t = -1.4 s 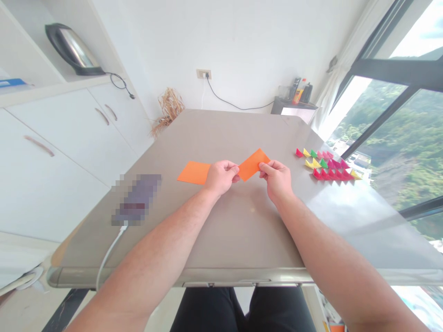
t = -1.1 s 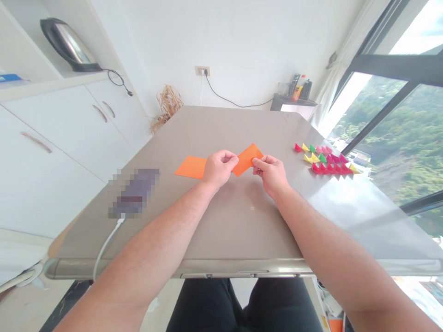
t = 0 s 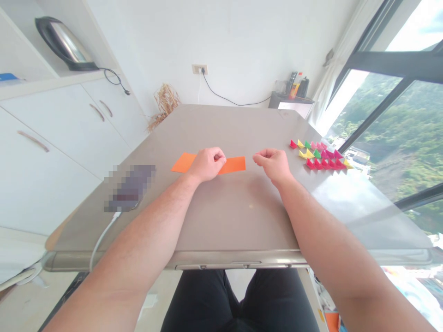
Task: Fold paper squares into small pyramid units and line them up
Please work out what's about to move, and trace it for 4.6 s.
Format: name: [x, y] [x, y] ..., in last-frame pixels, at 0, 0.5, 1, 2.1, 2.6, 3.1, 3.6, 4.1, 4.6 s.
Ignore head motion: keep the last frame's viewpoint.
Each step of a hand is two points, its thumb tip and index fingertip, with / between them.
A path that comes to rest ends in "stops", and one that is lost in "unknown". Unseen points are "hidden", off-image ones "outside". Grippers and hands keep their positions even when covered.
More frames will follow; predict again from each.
orange folded paper: [233, 165] [238, 172] [238, 170] [235, 174] stops
left hand: [225, 160]/[224, 164] [236, 166]/[234, 169] [234, 165]/[231, 169] [236, 166]/[235, 171] [235, 164]/[235, 167] [237, 165]/[237, 168] [241, 167]/[238, 170] stops
right hand: [255, 158]/[256, 160] [243, 164]/[245, 169] [244, 163]/[247, 167] [242, 166]/[238, 165] [245, 170]/[236, 166] [241, 167]/[239, 166] [238, 172]/[240, 167] stops

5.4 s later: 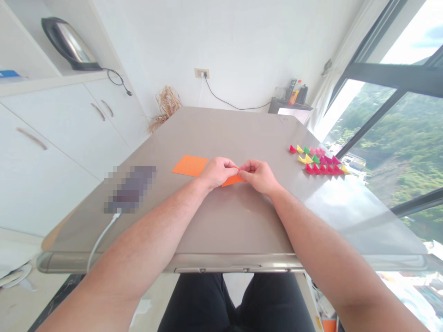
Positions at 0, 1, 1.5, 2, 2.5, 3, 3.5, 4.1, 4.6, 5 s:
orange folded paper: [233, 179] [227, 175] [233, 179] [231, 181] [229, 180] [231, 180] [230, 177] [232, 179] [229, 155] [237, 160]
left hand: [239, 171]/[237, 174] [231, 170]/[231, 170] [237, 173]/[237, 173] [237, 173]/[235, 174] [235, 173]/[233, 174] [237, 172]/[234, 174] [235, 169]/[232, 171] [235, 171]/[235, 172] [227, 159]/[222, 155] [234, 163]/[230, 156]
right hand: [239, 175]/[241, 174] [246, 170]/[244, 173] [243, 175]/[244, 178] [241, 176]/[242, 179] [240, 174]/[241, 179] [240, 173]/[241, 176] [241, 170]/[245, 174] [246, 168]/[248, 172] [242, 175]/[235, 158] [242, 178]/[232, 168]

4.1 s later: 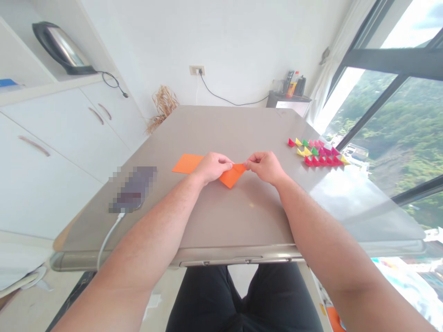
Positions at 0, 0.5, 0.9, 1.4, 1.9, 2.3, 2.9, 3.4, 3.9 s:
orange folded paper: [232, 174] [227, 152] [235, 156] [239, 152] [239, 148] [239, 148] [229, 151] [235, 154] [234, 158]
left hand: [234, 167]/[234, 168] [226, 155]/[221, 152] [232, 159]/[228, 152] [234, 155]/[230, 155] [240, 159]/[238, 159] [238, 156]/[236, 159] [225, 156]/[221, 156] [234, 159]/[226, 162] [236, 165]/[234, 163]
right hand: [245, 163]/[247, 168] [242, 170]/[234, 154] [241, 173]/[231, 164] [238, 164]/[242, 144] [239, 156]/[244, 155] [238, 156]/[246, 162] [250, 158]/[246, 144] [242, 167]/[240, 162] [240, 161]/[244, 161]

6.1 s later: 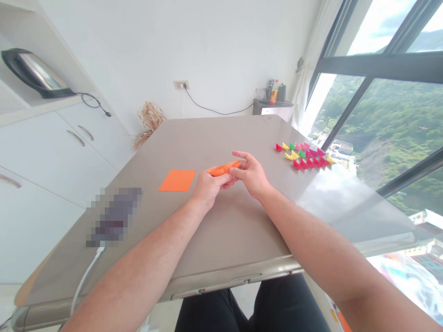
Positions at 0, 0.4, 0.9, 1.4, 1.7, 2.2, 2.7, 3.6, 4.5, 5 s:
left hand: [235, 173]/[234, 169] [230, 174]/[231, 170] [227, 175]/[229, 171] [226, 175]/[226, 173] [227, 175]/[226, 175] [224, 176]/[223, 175] [226, 183]/[227, 181] [227, 170]/[222, 173] [228, 171]/[223, 175] [225, 169]/[221, 175]
right hand: [230, 171]/[233, 154] [228, 170]/[230, 159] [228, 168]/[234, 170] [229, 165]/[235, 170] [230, 165]/[235, 169] [230, 166]/[231, 170] [232, 185]/[235, 186] [228, 176]/[231, 177] [227, 176]/[230, 178] [222, 173]/[228, 179]

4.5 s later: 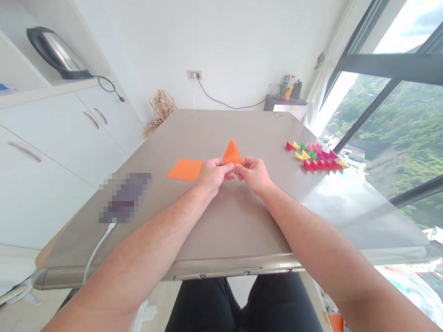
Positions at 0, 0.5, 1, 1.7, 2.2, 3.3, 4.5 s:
orange folded paper: [232, 155] [229, 153] [228, 150] [233, 162] [233, 165] [233, 166] [238, 168]
left hand: [236, 164]/[231, 168] [233, 162]/[228, 167] [233, 159]/[229, 164] [236, 165]/[232, 162] [236, 163]/[238, 165] stops
right hand: [235, 169]/[238, 171] [230, 166]/[235, 172] [234, 162]/[238, 166] [241, 167]/[237, 160] [243, 165]/[236, 157] [242, 166]/[236, 160] [242, 167]/[237, 165]

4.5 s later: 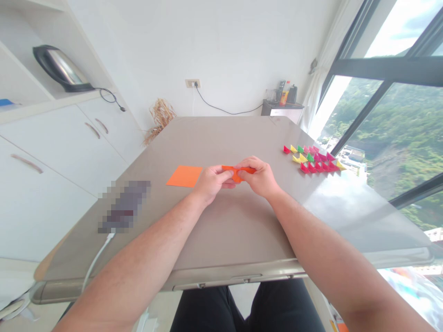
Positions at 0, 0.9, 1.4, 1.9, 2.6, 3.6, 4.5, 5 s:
left hand: [237, 171]/[238, 172] [232, 170]/[238, 173] [233, 167]/[236, 171] [232, 166]/[234, 170] [234, 172]/[237, 171] [236, 170]/[233, 164] [234, 170]/[231, 169] [233, 166]/[225, 167]

